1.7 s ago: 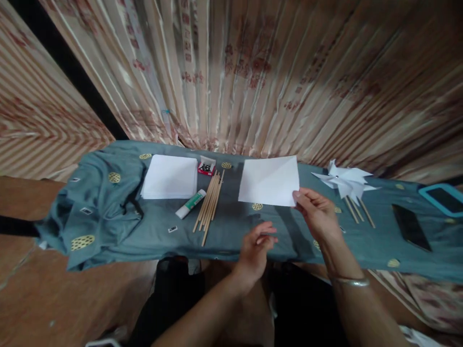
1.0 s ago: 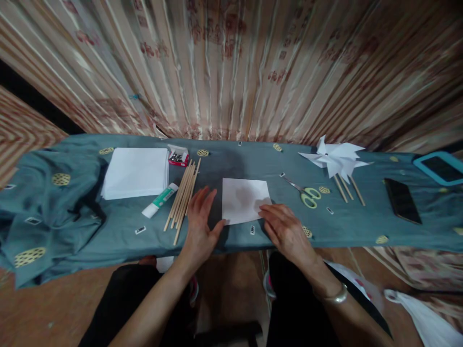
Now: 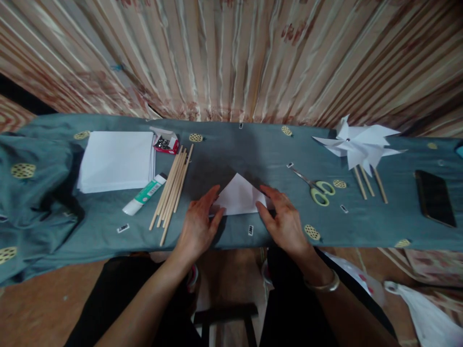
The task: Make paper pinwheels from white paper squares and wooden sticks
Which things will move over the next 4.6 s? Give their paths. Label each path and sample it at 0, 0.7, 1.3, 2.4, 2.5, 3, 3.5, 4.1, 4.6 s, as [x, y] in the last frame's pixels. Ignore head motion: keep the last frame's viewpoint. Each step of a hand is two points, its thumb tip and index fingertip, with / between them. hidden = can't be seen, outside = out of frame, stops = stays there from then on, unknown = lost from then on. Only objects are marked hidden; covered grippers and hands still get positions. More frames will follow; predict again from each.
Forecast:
white paper square: [237, 198] [237, 198] [238, 198] [247, 197] [252, 197] [253, 198] [257, 204] [262, 203] [256, 216]
left hand: [221, 208]/[220, 188] [222, 207]/[227, 205] [222, 208]/[227, 204] [211, 210]/[218, 200] [217, 214]/[228, 204] [228, 217]/[233, 206] [220, 211]/[231, 209] [249, 226]/[254, 221] [230, 211]/[242, 204]
right hand: [260, 203]/[259, 187] [256, 210]/[246, 199] [261, 223]/[248, 214] [284, 209]/[285, 187] [274, 210]/[286, 180] [277, 214]/[273, 211] [288, 210]/[281, 205] [266, 225]/[254, 217] [275, 229]/[264, 228]

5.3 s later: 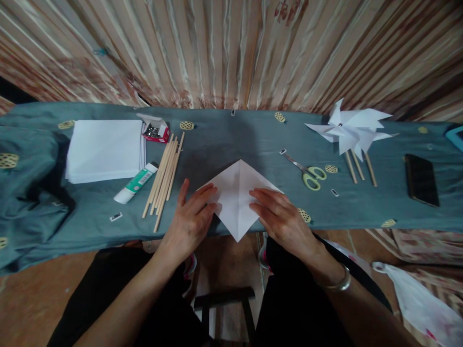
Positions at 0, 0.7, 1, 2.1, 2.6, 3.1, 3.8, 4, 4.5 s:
white paper square: [239, 198] [242, 190] [242, 188] [240, 184] [241, 183] [241, 182] [240, 183] [240, 186] [243, 189]
left hand: [212, 208]/[219, 209] [222, 200]/[226, 197] [222, 193]/[225, 178] [248, 215]/[250, 193] [249, 215]/[251, 194] [249, 215]/[250, 194] [245, 222]/[243, 197] [240, 228]/[238, 199] [219, 229]/[213, 201]
right hand: [257, 212]/[246, 209] [260, 200]/[255, 202] [260, 193]/[257, 197] [259, 184]/[259, 185] [259, 184]/[258, 185] [257, 190]/[249, 185] [250, 198]/[246, 195] [259, 199]/[254, 198] [285, 203]/[277, 199]

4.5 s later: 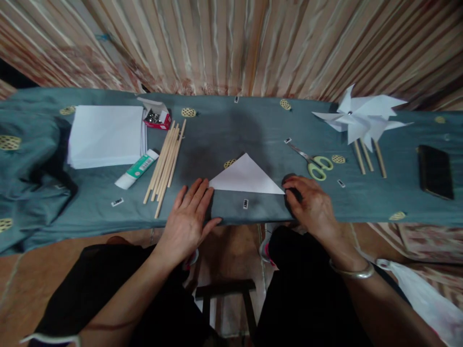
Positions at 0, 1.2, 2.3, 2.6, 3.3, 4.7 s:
white paper square: [245, 177] [216, 154] [229, 157] [233, 145] [219, 119] [246, 146]
green-handled scissors: [312, 161] [312, 161] [310, 162] [305, 161] [291, 149] [307, 143]
left hand: [220, 217]/[215, 189] [155, 159]/[184, 161] [214, 175]/[213, 176] [223, 167]/[218, 159] [230, 154]/[221, 144] [240, 174]/[235, 169]
right hand: [289, 192]/[280, 189] [255, 177]/[251, 176] [325, 168]/[320, 160] [313, 169]/[310, 161] [292, 156]/[287, 152] [288, 150]/[293, 140]

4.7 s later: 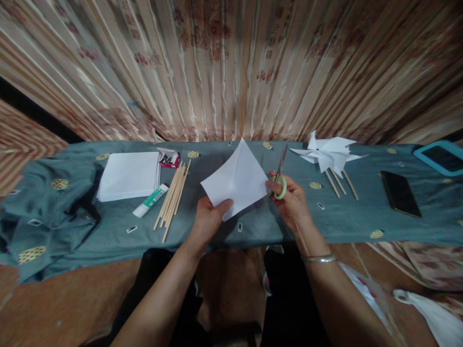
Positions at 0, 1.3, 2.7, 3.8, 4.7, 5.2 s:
white paper square: [237, 181] [209, 167] [212, 168] [218, 171] [218, 171] [224, 174]
green-handled scissors: [279, 178] [254, 200] [239, 219] [241, 217] [240, 215] [243, 211]
left hand: [233, 201]/[230, 198] [195, 177]/[193, 169] [198, 174]/[196, 168] [203, 177]/[200, 170] [204, 178]/[204, 171] [210, 179]/[210, 172]
right hand: [265, 183]/[270, 175] [254, 202]/[244, 201] [242, 232]/[233, 224] [240, 228]/[233, 219] [238, 226]/[233, 218] [238, 222]/[237, 213]

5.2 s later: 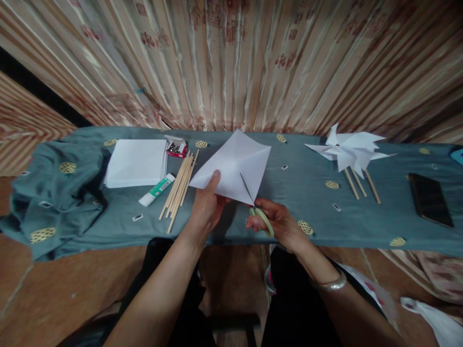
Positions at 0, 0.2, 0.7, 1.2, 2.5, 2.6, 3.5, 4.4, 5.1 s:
white paper square: [234, 166] [235, 166] [238, 168] [239, 169] [240, 189] [247, 200] [246, 182] [223, 160] [223, 160]
green-handled scissors: [255, 208] [257, 209] [258, 209] [258, 208] [302, 185] [285, 188] [280, 184] hidden [253, 218]
left hand: [219, 171]/[220, 164] [219, 171]/[220, 163] [223, 173]/[224, 165] [225, 174]/[225, 167] [227, 185]/[226, 177] [236, 192]/[234, 189] [237, 185]/[234, 182] [207, 167]/[200, 155] [207, 169]/[199, 157]
right hand: [248, 219]/[246, 208] [250, 219]/[246, 206] [249, 218]/[247, 203] [248, 218]/[246, 203] [279, 199]/[287, 178] [269, 203]/[275, 182] [261, 190]/[268, 182] unknown

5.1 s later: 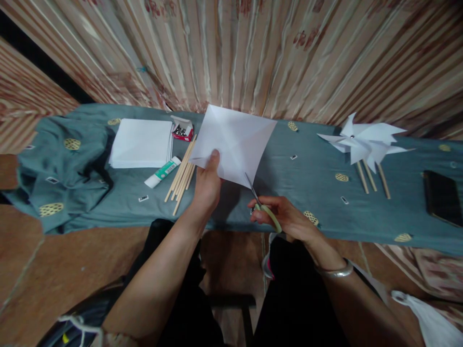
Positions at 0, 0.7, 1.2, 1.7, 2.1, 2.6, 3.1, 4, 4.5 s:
white paper square: [232, 144] [231, 144] [233, 146] [231, 146] [230, 146] [229, 149] [234, 149] [238, 152] [239, 154]
left hand: [215, 152]/[207, 139] [214, 151]/[206, 138] [216, 152]/[209, 140] [216, 153]/[208, 140] [214, 152]/[206, 139] [235, 163]/[226, 149] [240, 170]/[234, 166] [240, 174]/[233, 166] [241, 176]/[235, 168]

